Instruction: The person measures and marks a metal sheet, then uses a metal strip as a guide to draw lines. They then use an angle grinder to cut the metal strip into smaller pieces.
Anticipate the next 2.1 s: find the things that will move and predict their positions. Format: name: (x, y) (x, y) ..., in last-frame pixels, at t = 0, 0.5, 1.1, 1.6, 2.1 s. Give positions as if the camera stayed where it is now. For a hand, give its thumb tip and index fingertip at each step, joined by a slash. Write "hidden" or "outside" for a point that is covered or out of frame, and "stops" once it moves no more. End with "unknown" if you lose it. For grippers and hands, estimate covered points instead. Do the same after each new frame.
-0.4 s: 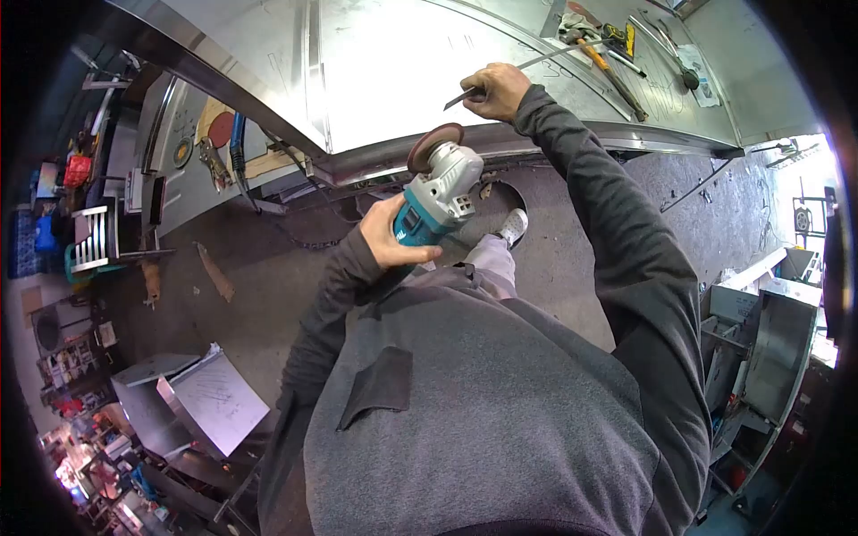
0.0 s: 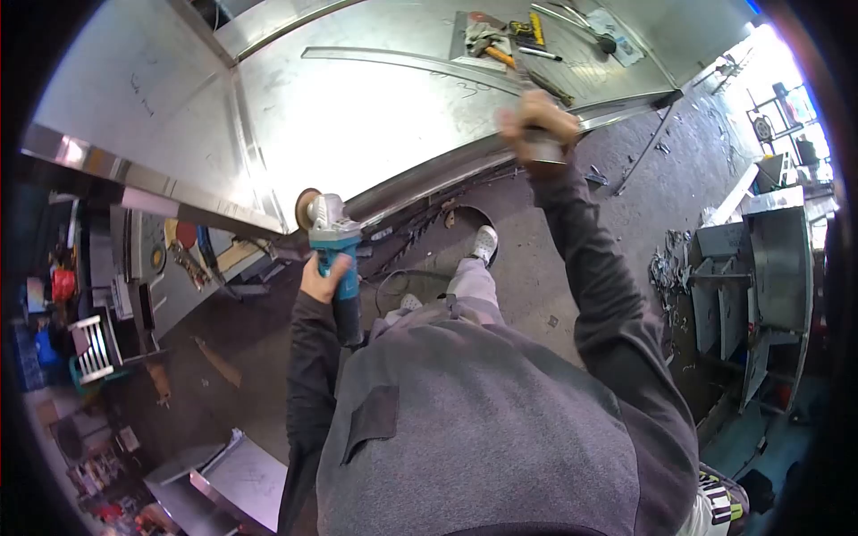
teal and silver angle grinder: (334, 245) (317, 159) (331, 124) (434, 31) (434, 31)
long thin metal strip: (526, 83) (615, 119) (536, 122) (565, 107) (615, 131)
left hand: (345, 257)/(346, 250) (331, 181)/(308, 176) (326, 154)/(296, 138) (514, 89)/(510, 78) (459, 112)/(459, 112)
right hand: (512, 115)/(519, 120) (732, 239)/(718, 247) (664, 149)/(658, 159) (666, 131)/(662, 140) (705, 153)/(702, 162)

